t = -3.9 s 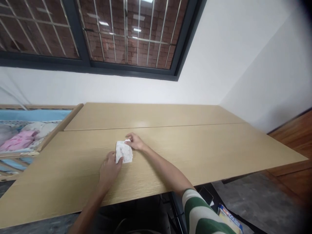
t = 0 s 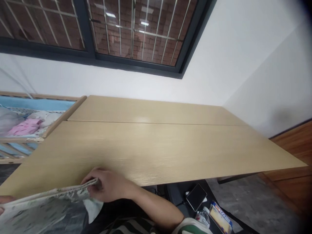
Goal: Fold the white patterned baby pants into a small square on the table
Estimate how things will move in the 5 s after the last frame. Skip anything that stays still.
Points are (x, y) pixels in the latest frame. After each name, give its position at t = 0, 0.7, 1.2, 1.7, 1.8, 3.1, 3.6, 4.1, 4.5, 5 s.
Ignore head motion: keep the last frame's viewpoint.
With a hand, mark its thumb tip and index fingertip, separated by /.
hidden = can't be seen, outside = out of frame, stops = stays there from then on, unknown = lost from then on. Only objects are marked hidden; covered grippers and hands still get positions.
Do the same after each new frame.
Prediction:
white patterned baby pants: (54, 207) (126, 151) (125, 152) (125, 150) (124, 151) (113, 156) (114, 152) (112, 157) (120, 153) (121, 160)
right hand: (89, 191)/(83, 186) (143, 122)/(142, 121) (142, 127)/(141, 125) (141, 125)/(142, 124) (141, 125)/(142, 124) (116, 123)/(116, 120) (83, 192)/(73, 179) (113, 133)/(111, 127) (118, 127)/(115, 121) (131, 195)/(126, 182)

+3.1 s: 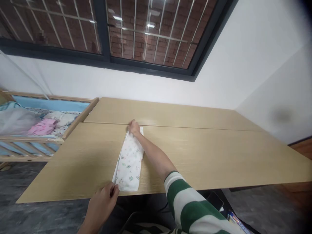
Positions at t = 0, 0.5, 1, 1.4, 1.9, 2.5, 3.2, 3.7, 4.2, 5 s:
white patterned baby pants: (130, 161) (131, 156) (128, 161) (137, 157) (140, 165) (144, 154) (145, 151) (144, 154) (143, 152) (143, 152)
left hand: (115, 185)/(113, 195) (125, 212)/(128, 198) unknown
right hand: (130, 127)/(130, 124) (107, 198)/(97, 184) (128, 137)/(125, 131) (133, 130)/(129, 124) (153, 203)/(146, 188) (150, 144)/(150, 142) (140, 184)/(129, 173) (141, 145)/(135, 138) (149, 159)/(146, 149) (152, 150)/(154, 145)

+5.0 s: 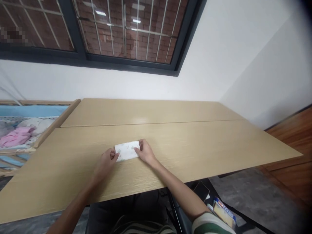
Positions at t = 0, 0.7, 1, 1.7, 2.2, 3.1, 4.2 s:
left hand: (119, 152)/(116, 154) (130, 155)/(125, 142) (128, 156)/(124, 143) (128, 158)/(127, 146) (121, 153)/(117, 148) (135, 168)/(131, 162) (131, 166)/(129, 156)
right hand: (136, 148)/(138, 143) (126, 156)/(124, 143) (128, 153)/(128, 142) (135, 157)/(130, 144) (126, 141)/(129, 129) (117, 159)/(111, 153) (121, 141)/(117, 138)

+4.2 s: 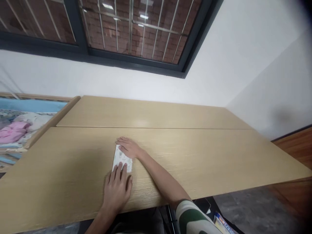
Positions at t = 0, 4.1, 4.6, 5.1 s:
white patterned baby pants: (122, 159) outside outside outside
left hand: (128, 176)/(126, 164) outside outside outside

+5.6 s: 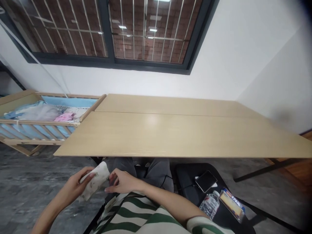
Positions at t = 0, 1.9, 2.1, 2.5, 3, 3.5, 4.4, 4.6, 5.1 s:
white patterned baby pants: (96, 179) (110, 158) (131, 143) (143, 140) (143, 138) (143, 133) (139, 131) (136, 129) (135, 135)
right hand: (106, 193)/(110, 180) (130, 142)/(132, 142) (149, 119)/(150, 121) (157, 115)/(156, 113) (154, 121)/(153, 118) (154, 114)/(156, 115) (146, 109)/(148, 107) (138, 111)/(140, 107) (132, 115)/(132, 113)

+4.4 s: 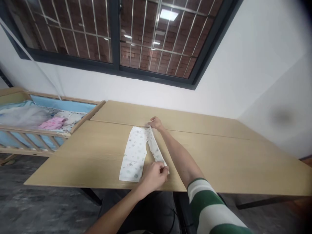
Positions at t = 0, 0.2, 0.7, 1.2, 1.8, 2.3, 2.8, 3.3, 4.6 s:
white patterned baby pants: (140, 151) (137, 149) (135, 155) (133, 147) (135, 156) (138, 155) (142, 150) (146, 156) (144, 149)
left hand: (166, 167)/(164, 177) (145, 165)/(142, 178) (121, 172)/(121, 181) (137, 185)/(133, 172) (134, 189)/(134, 173) (142, 188)/(139, 171) (129, 185)/(137, 175) (138, 175)/(144, 172) (144, 167)/(142, 158)
right hand: (148, 124)/(150, 121) (140, 124)/(141, 121) (132, 128)/(132, 126) (115, 162)/(108, 151) (127, 149)/(123, 140) (134, 130)/(132, 124) (142, 177)/(138, 165) (152, 173)/(149, 174) (142, 141)/(138, 134)

